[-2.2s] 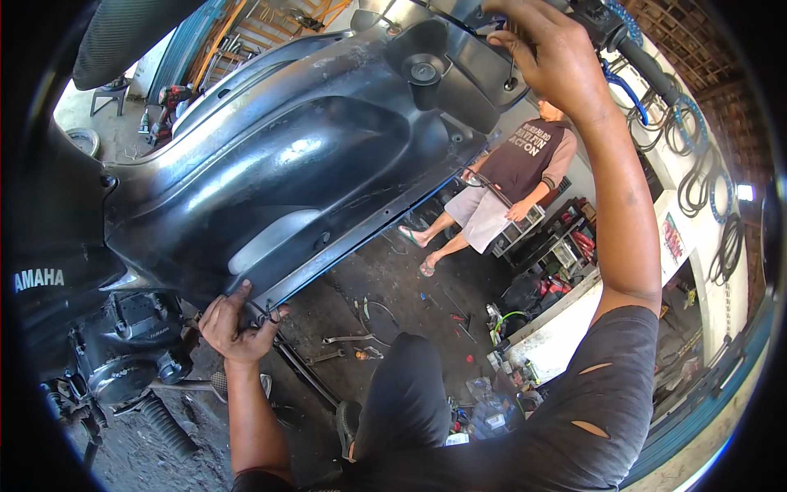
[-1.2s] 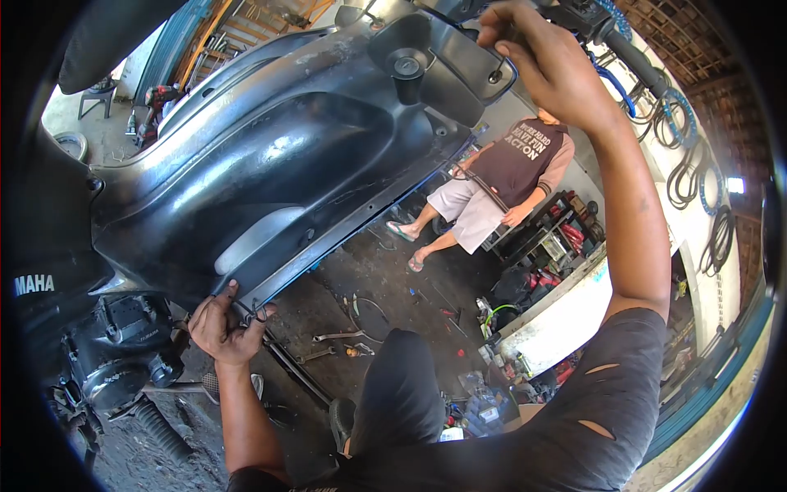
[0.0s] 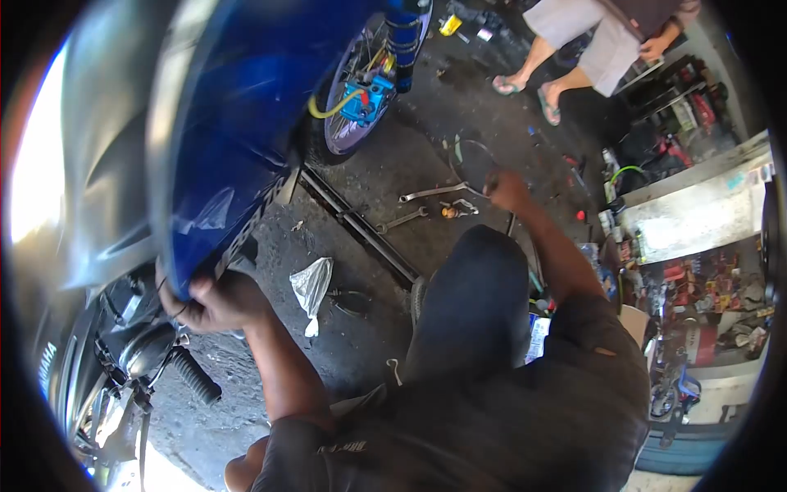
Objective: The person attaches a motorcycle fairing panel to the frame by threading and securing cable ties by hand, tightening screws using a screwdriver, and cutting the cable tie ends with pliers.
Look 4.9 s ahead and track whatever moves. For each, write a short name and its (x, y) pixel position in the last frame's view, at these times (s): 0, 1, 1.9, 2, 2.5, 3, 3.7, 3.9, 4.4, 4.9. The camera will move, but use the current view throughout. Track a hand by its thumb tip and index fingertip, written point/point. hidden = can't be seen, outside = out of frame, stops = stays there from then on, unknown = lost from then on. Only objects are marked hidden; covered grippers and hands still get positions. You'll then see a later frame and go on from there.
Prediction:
orange-handled screwdriver: (456, 210) (400, 239) (388, 243) (384, 246) (374, 242) (379, 243) (384, 241) (388, 237) (446, 130) hidden
left hand: (192, 278)/(166, 265) (403, 245)/(402, 263) (383, 227)/(381, 218) (381, 231)/(381, 224) (357, 225)/(367, 230) (360, 221)/(372, 224) (382, 228)/(389, 229) (372, 227)/(375, 233) (366, 221)/(373, 212) (160, 358)/(148, 340)
right hand: (489, 190)/(489, 174) (405, 223)/(404, 227) (393, 249)/(385, 235) (387, 251)/(382, 238) (391, 245)/(386, 231) (392, 243)/(387, 231) (394, 239)/(395, 225) (390, 241)/(393, 222) (453, 158)/(455, 107) unknown

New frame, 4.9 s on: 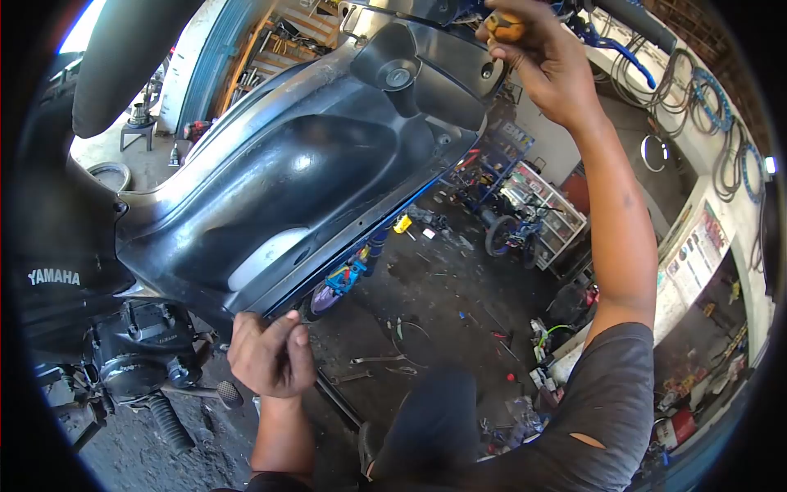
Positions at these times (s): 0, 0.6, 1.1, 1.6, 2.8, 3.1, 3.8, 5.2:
orange-handled screwdriver: (502, 26) (485, 44) (475, 34) (456, 36) (537, 6) (412, 268) (508, 196) (497, 209)
black cable tie: hidden hidden hidden hidden hidden hidden (458, 173) (447, 188)
left hand: (297, 320)/(287, 313) (280, 346)/(273, 325) (210, 359)/(209, 340) (205, 322)/(205, 309) (283, 318)/(249, 290) (288, 324)/(255, 296) (387, 260)/(365, 229) (439, 189)/(448, 165)
right hand: (501, 50)/(498, 2) (485, 58)/(466, 21) (491, 44)/(464, 14) (468, 47)/(437, 16) (512, 27)/outside (399, 252)/(389, 222) (472, 184)/(472, 173) (464, 197)/(471, 192)

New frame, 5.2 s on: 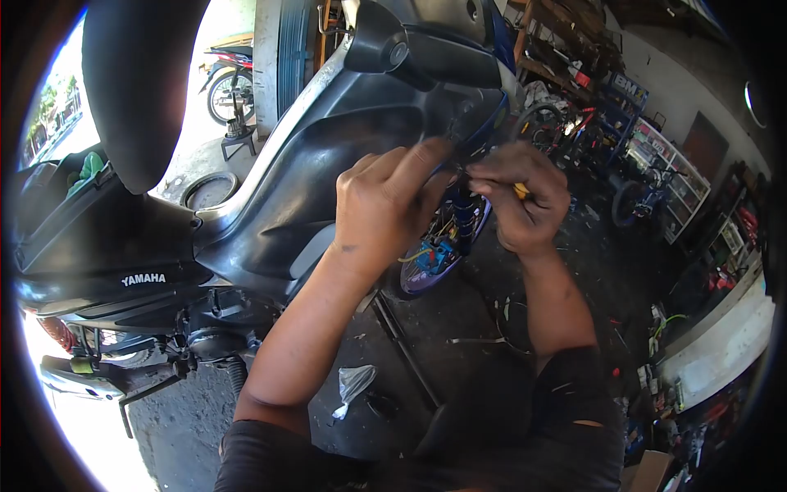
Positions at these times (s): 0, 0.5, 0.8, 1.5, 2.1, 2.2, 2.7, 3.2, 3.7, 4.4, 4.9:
orange-handled screwdriver: (521, 189) (486, 193) (487, 186) (485, 154) (473, 131) (470, 116) (518, 153) (532, 178) (505, 224) (481, 219) (500, 174)
black cable tie: (462, 167) (447, 152) (450, 155) (436, 147) (412, 120) (417, 134) (439, 159) (439, 159) (445, 169) hidden hidden
left hand: (444, 172)/(442, 143) (422, 176)/(431, 134) (438, 172)/(428, 142) (442, 179)/(421, 156) (442, 178)/(417, 161) (442, 179)/(415, 163) (438, 180)/(418, 158) (438, 180)/(421, 158) (433, 179)/(420, 160) stops
right hand: (474, 179)/(477, 171) (460, 174)/(463, 153) (457, 159)/(465, 155) (453, 157)/(450, 142) (435, 146)/(446, 137) (432, 141)/(441, 136) (470, 149)/(457, 149) (490, 164)/(490, 157) (460, 176)/(456, 191) (448, 155)/(445, 173) (460, 108)/(466, 175)

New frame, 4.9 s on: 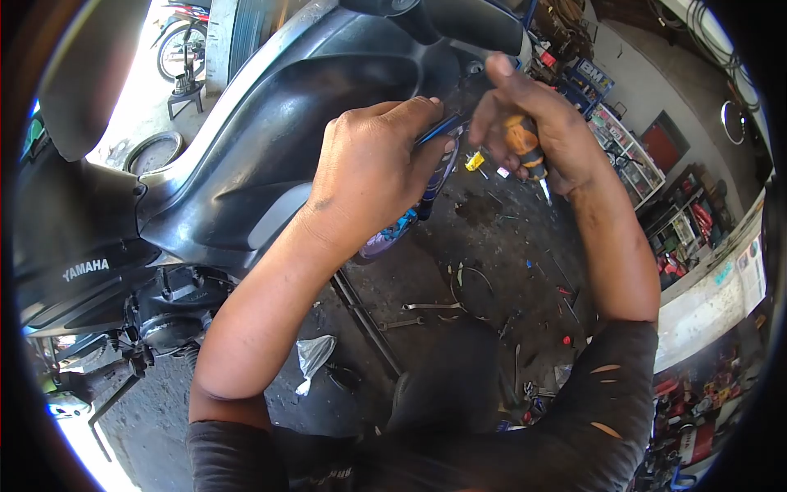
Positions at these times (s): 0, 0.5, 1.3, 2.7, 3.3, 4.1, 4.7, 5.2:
orange-handled screwdriver: (525, 145) (519, 117) hidden hidden (272, 350) (291, 353) (289, 345) (262, 355)
left hand: (439, 144)/(432, 113) (450, 148)/(431, 115) (438, 156)/(426, 136) (277, 286)/(257, 270) (276, 286)/(252, 257) (279, 285)/(256, 257) (276, 288)/(251, 257) (252, 302)/(243, 263)
right hand: (497, 68)/(480, 140) (474, 105)/(455, 95) (504, 114)/(496, 89) (243, 302)/(215, 303) (268, 300)/(283, 308) (287, 312)/(289, 316) (283, 303)/(289, 307) (266, 293)/(270, 300)

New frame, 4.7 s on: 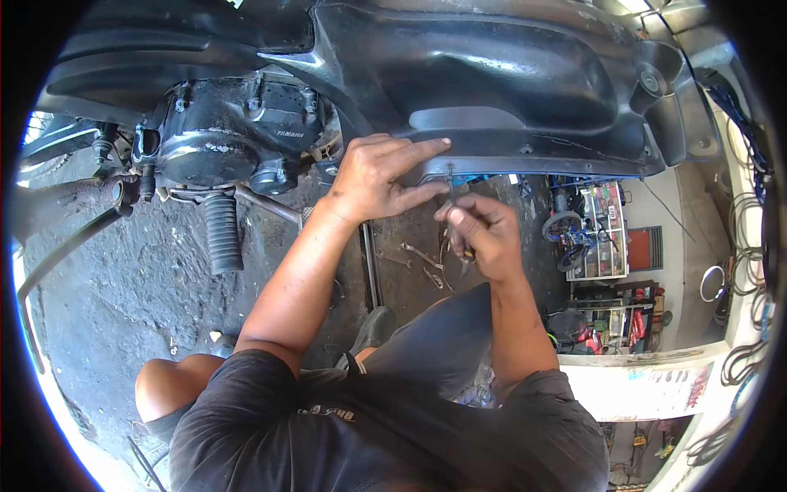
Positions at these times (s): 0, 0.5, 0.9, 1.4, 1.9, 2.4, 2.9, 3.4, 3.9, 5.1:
orange-handled screwdriver: (467, 255) (402, 285) (418, 305) (603, 252) (349, 348) (311, 356) stops
green and black pliers: (334, 291) (334, 291) (334, 291) (334, 291) (334, 291) (323, 281) (392, 283) (476, 256) (427, 239) (450, 273)
black cable tie: (451, 187) (430, 186) (450, 172) (450, 186) (452, 223) (447, 172) (452, 178) (455, 185) (453, 190) hidden
left hand: (437, 184)/(445, 140) (411, 184)/(430, 139) (443, 186)/(455, 139) (436, 177)/(456, 139) (444, 180)/(462, 140) (423, 165)/(418, 151) (443, 172)/(438, 161) (445, 199)/(438, 191) (437, 221)/(437, 208) (429, 293)/(444, 253)
right hand: (461, 206)/(444, 211) (449, 187)/(435, 194) (446, 180)/(435, 189) (455, 197)/(442, 204) (390, 254)/(383, 250) (318, 297)/(330, 269) (391, 317)/(379, 293) (453, 276)/(460, 253) (427, 294)/(408, 238) (450, 293)/(442, 273)

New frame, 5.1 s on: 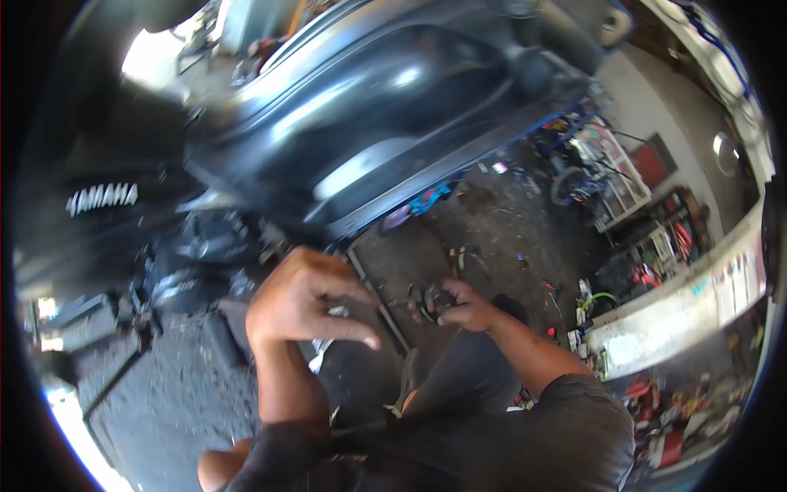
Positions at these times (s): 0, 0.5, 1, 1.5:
green and black pliers: (433, 303) (576, 179) (587, 171) (376, 350)
left hand: (367, 343)/(367, 304) (360, 292)/(336, 271) (353, 284)/(331, 273) (172, 268)/(195, 269)
right hand: (440, 321)/(424, 306) (562, 227)/(540, 189) (561, 210)/(554, 185) (402, 348)/(382, 332)

